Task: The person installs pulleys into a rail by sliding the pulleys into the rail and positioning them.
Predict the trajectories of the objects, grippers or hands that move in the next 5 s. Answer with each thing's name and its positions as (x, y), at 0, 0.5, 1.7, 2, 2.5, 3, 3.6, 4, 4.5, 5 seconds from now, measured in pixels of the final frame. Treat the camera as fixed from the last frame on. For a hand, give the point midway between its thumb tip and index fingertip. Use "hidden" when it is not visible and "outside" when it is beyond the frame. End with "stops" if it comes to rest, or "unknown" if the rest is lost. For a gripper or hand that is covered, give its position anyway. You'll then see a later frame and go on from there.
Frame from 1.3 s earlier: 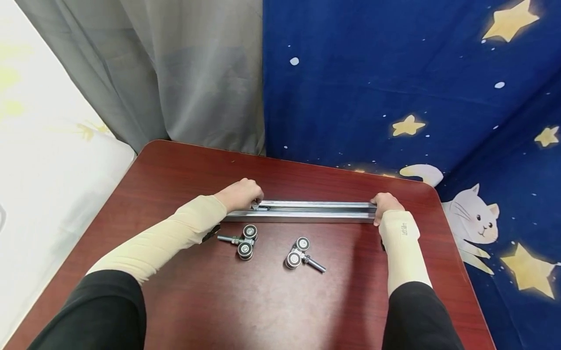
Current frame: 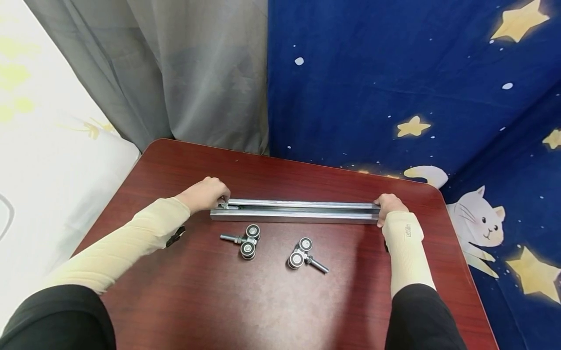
left hand: (217, 201) (222, 201) (215, 213) stops
right hand: (374, 214) (374, 213) (373, 213) (369, 206) (338, 219) (317, 259) (318, 271) (319, 270) (319, 268) (312, 255)

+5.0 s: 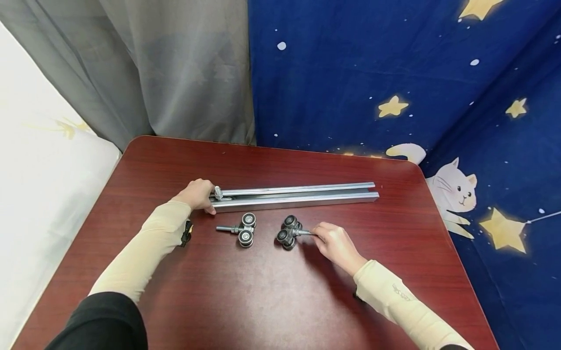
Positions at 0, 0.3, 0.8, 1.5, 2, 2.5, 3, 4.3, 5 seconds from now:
steel four-wheel pulley with bolt: (291, 232) (285, 231) (280, 232) (280, 233) (279, 234) (280, 235) (280, 235) (309, 227) (347, 222)
right hand: (307, 236) (293, 227) (281, 222) (279, 221) (280, 225) (281, 227) (280, 227) (315, 217) (355, 211)

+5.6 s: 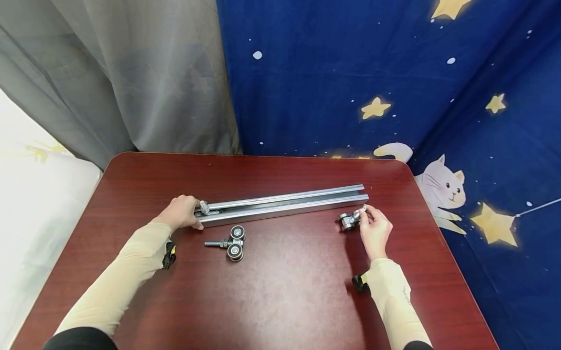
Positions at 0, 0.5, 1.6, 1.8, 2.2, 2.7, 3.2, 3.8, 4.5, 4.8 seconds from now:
steel four-wheel pulley with bolt: (351, 220) (360, 215) (378, 208) (380, 207) (382, 200) (378, 193) (372, 190) stops
right hand: (358, 208) (369, 203) (388, 196) (390, 194) (391, 187) (386, 180) (379, 178) stops

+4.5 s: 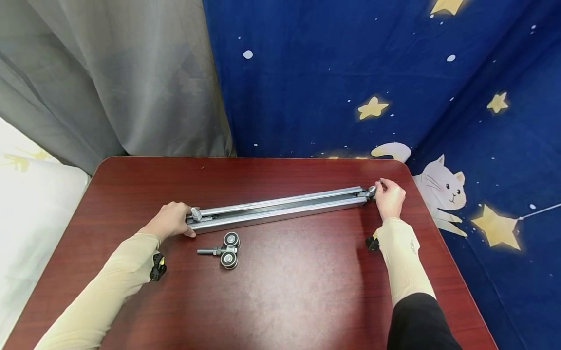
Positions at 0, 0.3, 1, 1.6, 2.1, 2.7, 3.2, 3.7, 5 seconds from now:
steel four-wheel pulley with bolt: (367, 193) (368, 193) (361, 193) (354, 194) (347, 195) stops
left hand: (188, 227) (188, 227) (188, 226) (188, 226) (190, 226) (190, 227) (191, 227) (197, 201) (356, 180)
right hand: (375, 179) (374, 180) (366, 180) (357, 182) (348, 185) (351, 198) stops

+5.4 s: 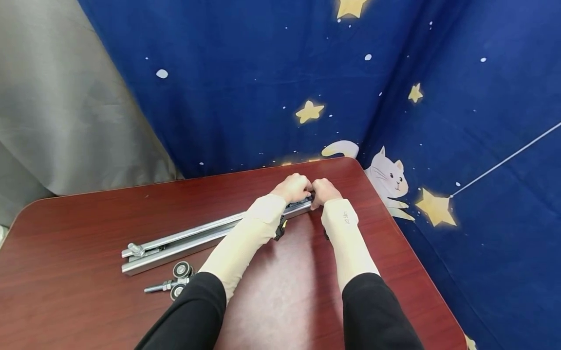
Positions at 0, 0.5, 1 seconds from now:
steel four-wheel pulley with bolt: (307, 195) (306, 196) (293, 199)
left hand: (306, 194) (303, 193) (293, 197)

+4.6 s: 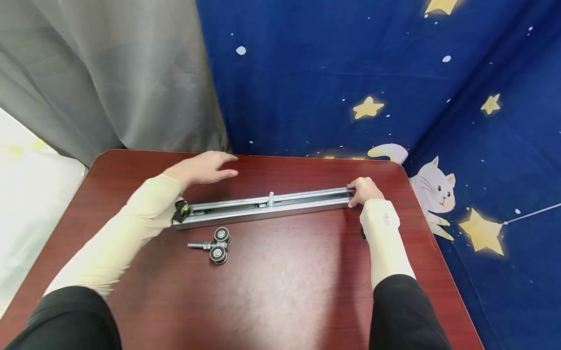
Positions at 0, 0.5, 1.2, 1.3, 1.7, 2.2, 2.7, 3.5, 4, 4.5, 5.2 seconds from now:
left hand: (230, 166) (175, 200) (180, 219) stops
right hand: (344, 195) (344, 196) (343, 196) (344, 196) (344, 196) (316, 178) (244, 190) (184, 245) (184, 251) (186, 246) (188, 241)

